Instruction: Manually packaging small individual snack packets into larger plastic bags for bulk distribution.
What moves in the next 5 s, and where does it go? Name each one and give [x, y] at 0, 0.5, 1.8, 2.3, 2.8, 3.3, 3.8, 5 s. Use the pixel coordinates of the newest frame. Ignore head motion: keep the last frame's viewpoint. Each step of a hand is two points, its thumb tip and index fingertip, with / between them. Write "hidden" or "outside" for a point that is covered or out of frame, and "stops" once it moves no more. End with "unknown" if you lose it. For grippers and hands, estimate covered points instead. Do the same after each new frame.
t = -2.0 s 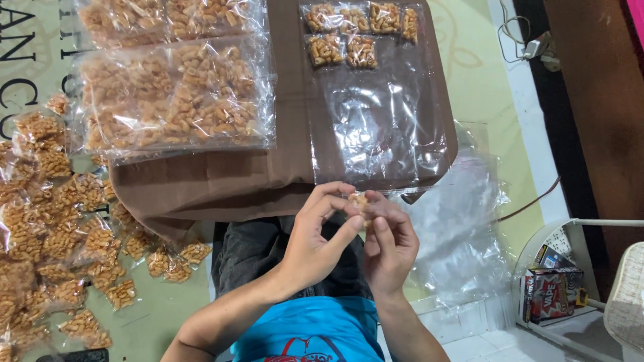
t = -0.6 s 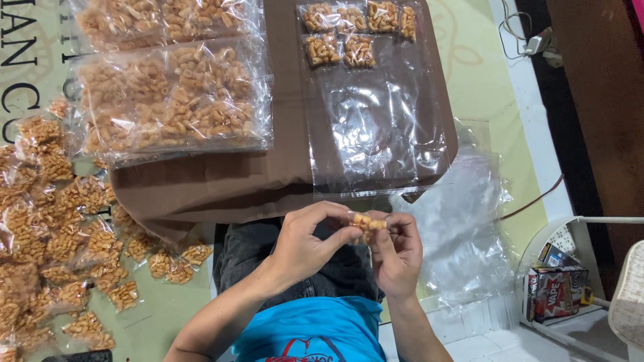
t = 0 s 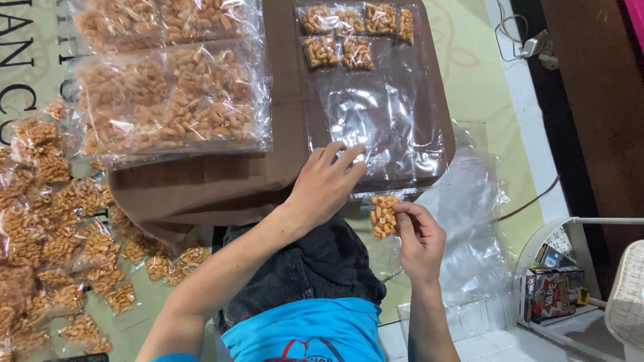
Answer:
small clear snack packet: [384, 216] [369, 126] [383, 45] [385, 41] [386, 39] [382, 42] stops
large clear plastic bag, partly filled: [370, 100] [366, 94] [372, 86] [374, 82] [373, 83] [371, 82] [368, 73] [375, 91]
left hand: [352, 170]/[362, 164] [372, 139]/[376, 149] [390, 143]/[397, 135] [398, 139]/[402, 135] [394, 140]/[400, 136] [391, 139]/[394, 136] [392, 131]/[392, 139] [268, 279]/[285, 248]
right hand: [397, 212]/[393, 209] [367, 158]/[365, 143] [364, 60]/[395, 37] [383, 63]/[399, 29] [388, 61]/[399, 41] [375, 75]/[402, 48] [370, 83]/[391, 44] [392, 269]/[366, 232]

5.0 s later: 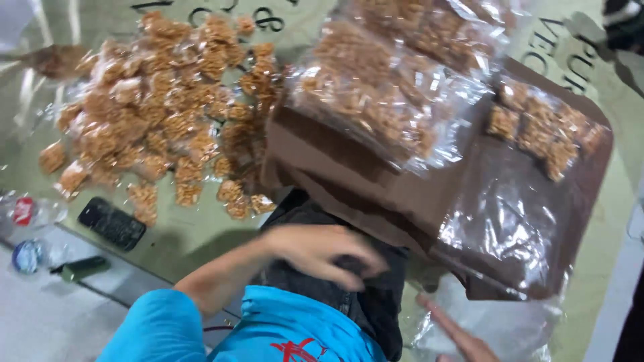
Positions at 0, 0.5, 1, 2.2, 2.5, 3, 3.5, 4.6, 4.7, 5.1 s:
small clear snack packet: hidden hidden [224, 96] [251, 169] [349, 230] [420, 264] [451, 266] [532, 346] [545, 352] [566, 344]
large clear plastic bag, partly filled: [520, 188] [520, 188] [520, 188] [520, 188] [520, 188] [520, 188] [520, 188] [520, 188] [528, 204] [521, 202]
left hand: [353, 289]/[376, 273] [212, 115]/[204, 101] [222, 102]/[223, 85] [249, 154]/[255, 147] [338, 210]/[342, 206] [383, 228]/[383, 225] [395, 273]/[412, 226] [480, 283]/[499, 271] [471, 274]/[511, 266] [492, 261]/[509, 265]
right hand: [437, 356]/[426, 304] [378, 291]/[369, 264] [383, 286]/[379, 261] [328, 271]/[335, 220] [340, 243]/[344, 221] [385, 270]/[395, 251] [402, 258]/[402, 251] [488, 350]/[503, 342] [514, 360]/[542, 349] [526, 345]/[557, 349]

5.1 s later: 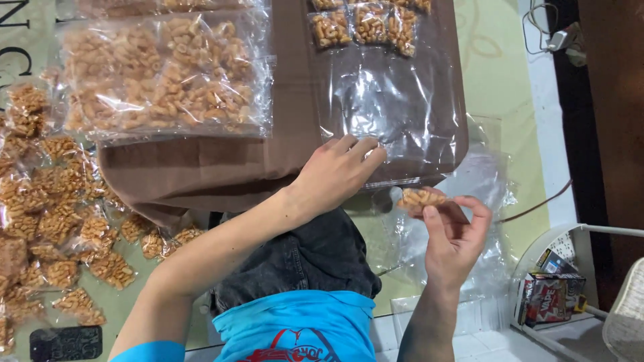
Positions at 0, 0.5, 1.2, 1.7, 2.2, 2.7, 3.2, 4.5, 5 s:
small clear snack packet: [421, 199] [411, 154] [423, 65] [428, 24] [432, 17] [435, 12] [410, 42] stops
large clear plastic bag, partly filled: [384, 78] [393, 75] [388, 76] [390, 75] [390, 73] [390, 71] [373, 80] [358, 91] [358, 91]
left hand: [364, 155]/[376, 150] [385, 147]/[404, 139] [393, 160]/[424, 137] [394, 162]/[420, 140] [392, 161]/[419, 137] [390, 167]/[421, 142] [349, 167]/[362, 163] [76, 169]/[60, 162] [38, 191]/[15, 193]
right hand: [431, 209]/[455, 196] [408, 164]/[400, 146] [382, 53]/[422, 27] [388, 63]/[423, 28] [390, 65]/[412, 39] [389, 61]/[408, 44] [363, 189]/[366, 151] [258, 257]/[249, 236] [257, 258]/[251, 237]

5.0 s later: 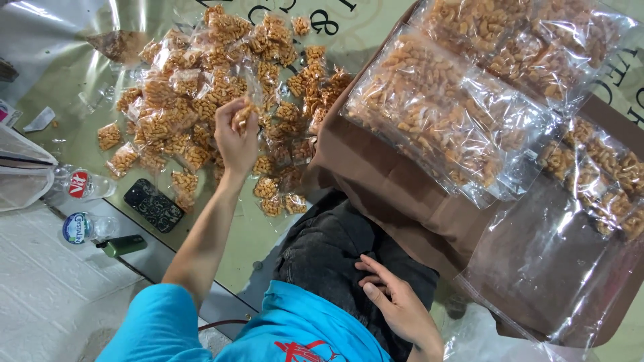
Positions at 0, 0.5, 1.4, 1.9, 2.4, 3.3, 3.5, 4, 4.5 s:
small clear snack packet: [243, 116] [358, 228] [417, 285] [441, 303] outside [318, 241] [261, 173] hidden hidden
left hand: [255, 112]/[244, 104] [350, 238]/[354, 209] [411, 257]/[415, 271] [430, 300]/[441, 303] [483, 286]/[509, 280] [314, 240]/[326, 226] [265, 177]/[263, 161] [392, 246]/[408, 240] [467, 244]/[528, 239]
right hand: [365, 285]/[361, 260] [385, 253]/[393, 215] [432, 284]/[424, 279] [443, 322]/[439, 312] outside [346, 290]/[362, 248] outside/[435, 327] [616, 302]/[643, 284] [617, 290]/[611, 275]

